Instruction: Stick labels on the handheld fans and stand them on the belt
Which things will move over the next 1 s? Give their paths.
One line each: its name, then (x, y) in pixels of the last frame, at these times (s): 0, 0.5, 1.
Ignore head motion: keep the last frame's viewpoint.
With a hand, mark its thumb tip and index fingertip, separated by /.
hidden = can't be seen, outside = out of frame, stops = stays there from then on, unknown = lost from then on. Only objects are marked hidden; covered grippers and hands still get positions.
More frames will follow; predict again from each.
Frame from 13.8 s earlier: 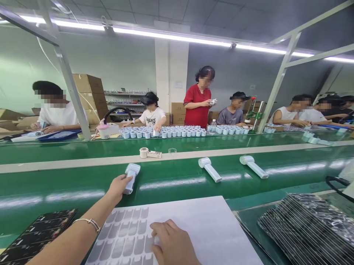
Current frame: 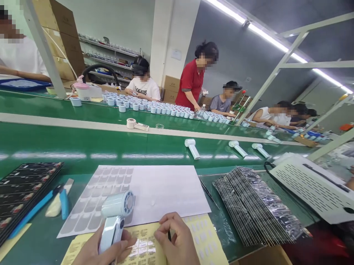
right hand: (158, 235)/(157, 239) (154, 245)/(156, 249) (107, 264)/(114, 259)

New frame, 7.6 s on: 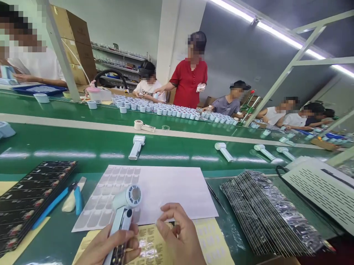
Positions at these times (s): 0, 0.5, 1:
right hand: (157, 221)/(156, 224) (162, 253)/(161, 253) (120, 258)/(127, 256)

